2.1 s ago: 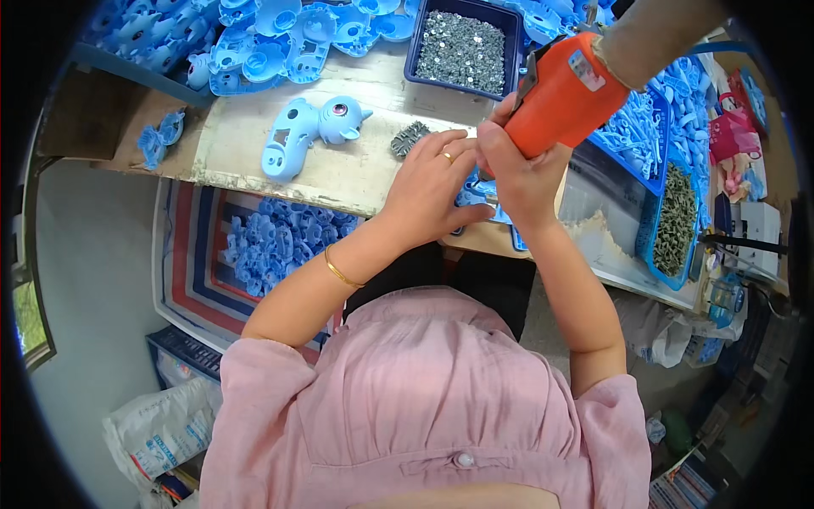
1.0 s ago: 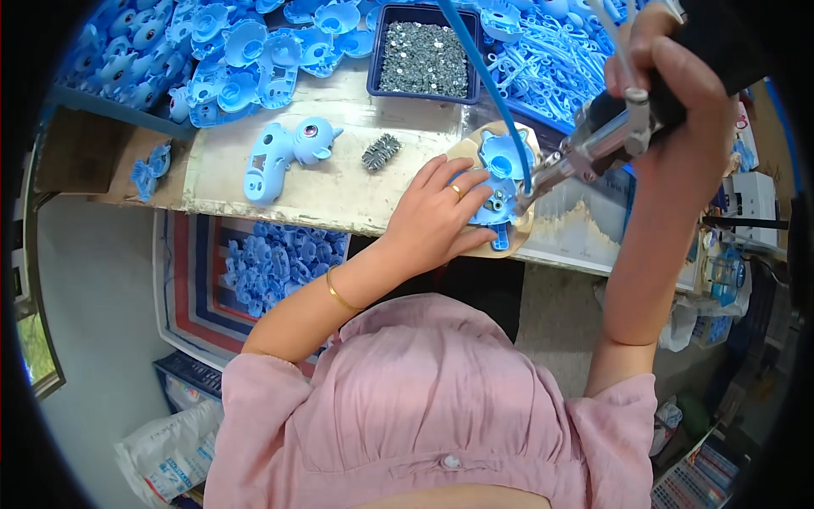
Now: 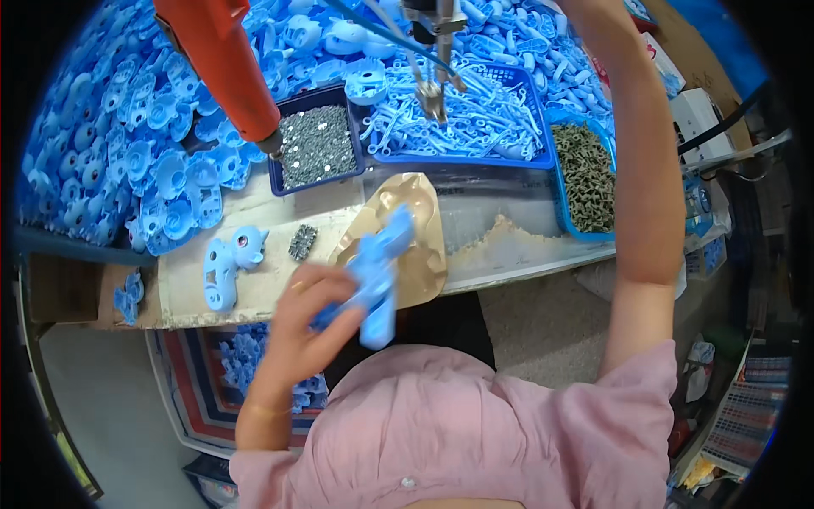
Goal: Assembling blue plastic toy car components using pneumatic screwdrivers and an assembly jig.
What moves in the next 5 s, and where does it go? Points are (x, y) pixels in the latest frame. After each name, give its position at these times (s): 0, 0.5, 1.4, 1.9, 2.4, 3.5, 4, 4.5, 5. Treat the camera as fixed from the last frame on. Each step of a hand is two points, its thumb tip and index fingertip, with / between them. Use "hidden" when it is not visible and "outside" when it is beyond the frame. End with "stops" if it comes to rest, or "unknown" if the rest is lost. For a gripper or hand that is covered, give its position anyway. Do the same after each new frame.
blue toy body shell: (229, 261) (229, 261) (229, 261) (229, 261) (229, 261) (238, 232) (399, 236) (400, 236) (399, 247)
small blue toy leg: hidden hidden (492, 215) (409, 237) (364, 265) (350, 292) stops
small blue toy leg: hidden hidden hidden hidden (520, 154) (414, 280) (419, 280) (424, 281) (428, 281)
left hand: (359, 315)/(350, 304) (268, 371)/(247, 322) (480, 249)/(480, 205) (410, 266)/(411, 237) (362, 297)/(374, 269) (248, 275)/(236, 253) (355, 272)/(342, 231) (372, 290)/(354, 233) (374, 279)/(363, 234)
right hand: outside (554, 87)/(542, 69) (501, 224)/(496, 213) (560, 87)/(565, 76) (518, 165)/(512, 149) (395, 263)/(373, 261) (418, 275)/(392, 264) (411, 281)/(386, 269) (478, 126)/(478, 119)

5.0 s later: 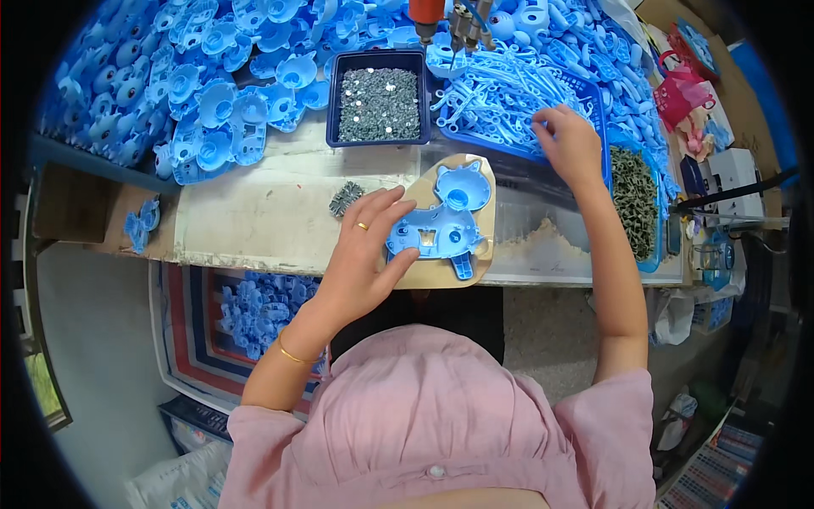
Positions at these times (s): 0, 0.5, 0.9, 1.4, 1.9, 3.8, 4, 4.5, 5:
orange electric screwdriver: (426, 13) (426, 13) (426, 13) (426, 13) (426, 13) (426, 13) (426, 13) (426, 13) outside
thin blue plastic link rod: hidden (499, 158) (473, 232) (478, 241) (490, 230) (432, 231) stops
small dark metal spring: hidden hidden hidden hidden (516, 226) (458, 238) stops
left hand: (412, 254)/(411, 205) (441, 240)/(444, 191) (458, 249)/(470, 232) (459, 253)/(469, 242) (489, 234)/(483, 235) (414, 237)/(412, 219) (413, 238)/(410, 229) (424, 223)/(413, 216) (381, 126)/(373, 121)
right hand: (537, 125)/(538, 118) (513, 159)/(509, 155) (629, 179)/(629, 173) (633, 177)/(631, 169) (522, 211)/(512, 206) (463, 235)/(463, 220) (463, 238)/(459, 227) (401, 116)/(419, 64) outside

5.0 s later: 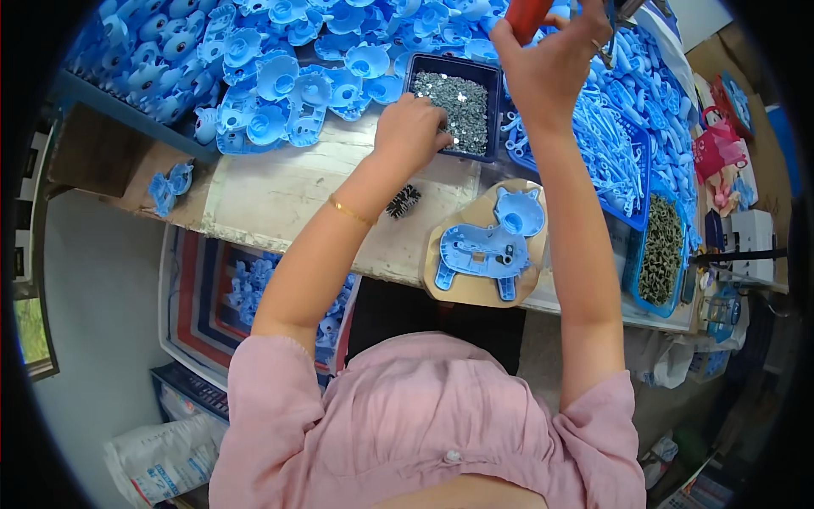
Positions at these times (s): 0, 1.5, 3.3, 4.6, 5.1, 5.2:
orange electric screwdriver: (529, 15) (571, 115) (497, 57) stops
black pneumatic screwdriver: hidden hidden (603, 64) (628, 85) outside outside
blue toy body shell: (490, 244) (490, 244) (500, 247) (508, 242) (284, 314) hidden
left hand: (446, 134)/(438, 128) (486, 242)/(479, 217) (479, 273)/(483, 241) (496, 284)/(497, 273) (276, 333)/(263, 284) (310, 320)/(296, 266)
right hand: (530, 10)/outside (489, 165)/(490, 115) unknown

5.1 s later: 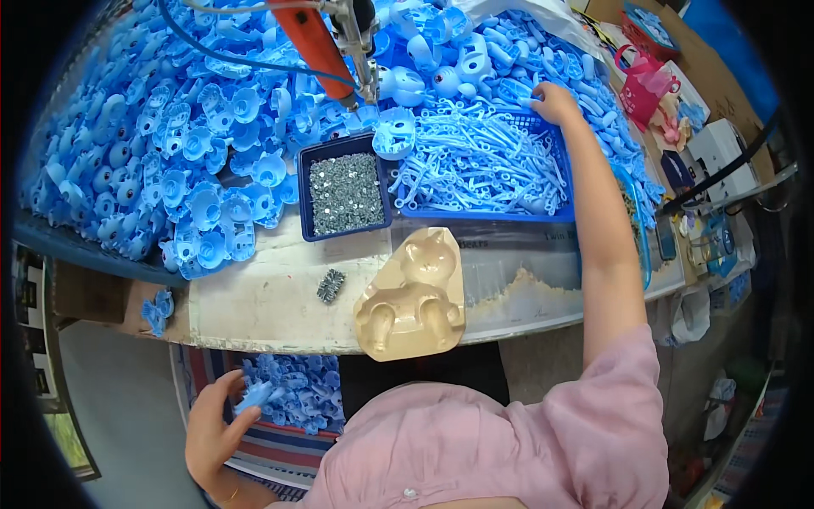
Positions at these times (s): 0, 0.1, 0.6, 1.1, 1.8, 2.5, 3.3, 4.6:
blue toy body shell: (394, 134) (394, 134) (394, 134) (394, 134) (394, 134) (424, 142) (472, 158) (412, 296)
small blue toy leg: hidden hidden (555, 110) (463, 296) (387, 322) (388, 321) (387, 314) hidden
small blue toy leg: hidden hidden hidden hidden (505, 112) (440, 332) stops
left hand: (256, 412)/(238, 378) (277, 398)/(258, 359) (407, 353)/(415, 324) (466, 312)/(468, 280) (388, 350)/(391, 331) (393, 350)/(395, 324) (394, 344)/(393, 329) (391, 352)/(400, 341)
right hand: (531, 102)/(532, 93) (526, 105)/(528, 92) (563, 115)/(562, 105) (511, 160)/(512, 169) (517, 108)/(509, 105) (461, 185)/(461, 166) (493, 178)/(485, 177) (497, 199)/(502, 189)

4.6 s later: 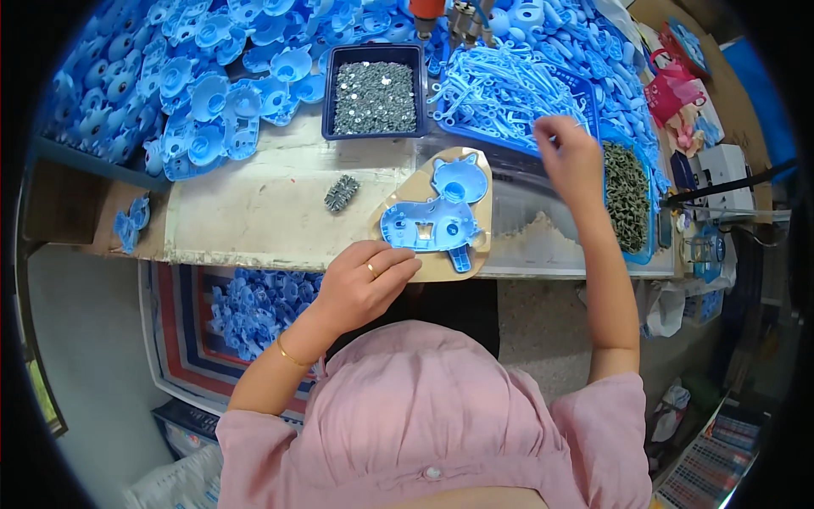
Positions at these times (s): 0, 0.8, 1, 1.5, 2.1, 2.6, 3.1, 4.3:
thin blue plastic link rod: hidden hidden (505, 215) (504, 231) (494, 226) (463, 227) (438, 222) hidden
small dark metal spring: hidden hidden hidden hidden (506, 215) (473, 221) (472, 212) hidden
left hand: (400, 276)/(414, 263) (450, 266)/(468, 244) (486, 238)/(489, 197) (482, 244)/(491, 227) (486, 226)/(472, 224) (467, 233)/(450, 224) (429, 240)/(424, 203) (410, 228)/(404, 221)
right hand: (530, 137)/(536, 129) (587, 133)/(585, 131) (528, 219)/(524, 216) (622, 173)/(626, 166) (513, 203)/(504, 203) (478, 224)/(473, 223) (471, 221)/(468, 201) (437, 215)/(429, 189)

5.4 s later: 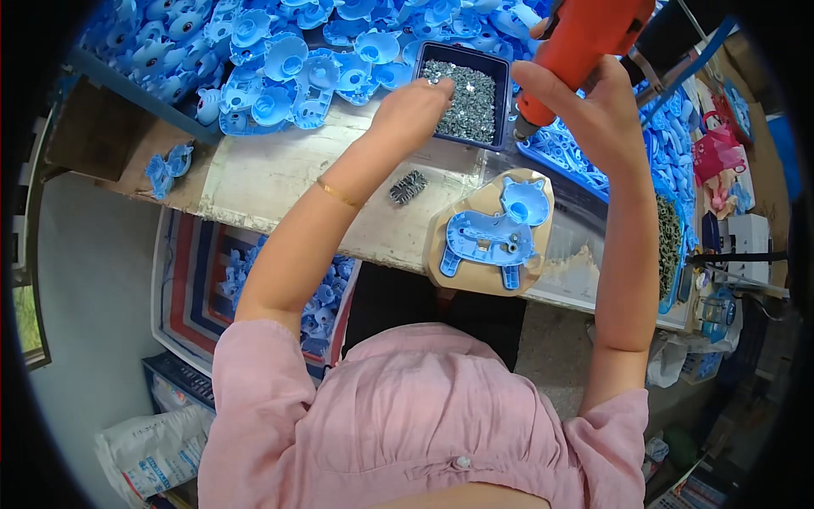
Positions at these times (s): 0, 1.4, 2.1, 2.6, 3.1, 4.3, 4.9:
orange electric screwdriver: (579, 45) (582, 123) (549, 143) (572, 116) (471, 51) stops
black pneumatic screwdriver: (668, 45) hidden hidden hidden (649, 70) (645, 172) (558, 10)
blue toy body shell: (493, 233) (493, 233) (482, 239) (491, 233) (509, 237) (513, 233) (364, 287)
small blue toy leg: (510, 275) (510, 275) (510, 275) (510, 275) (510, 275) (510, 275) (334, 345)
left hand: (446, 108)/(436, 106) (481, 242)/(484, 219) (474, 254)/(479, 194) (476, 253)/(476, 189) (487, 272)/(495, 226) (496, 272)/(496, 250) (318, 329)/(314, 297)
right hand: (520, 75)/(536, 36) (496, 167)/(499, 129) (472, 179)/(480, 157) (486, 165)/(497, 122) (698, 41)/outside (652, 152)/(658, 123) (660, 110)/(654, 104)

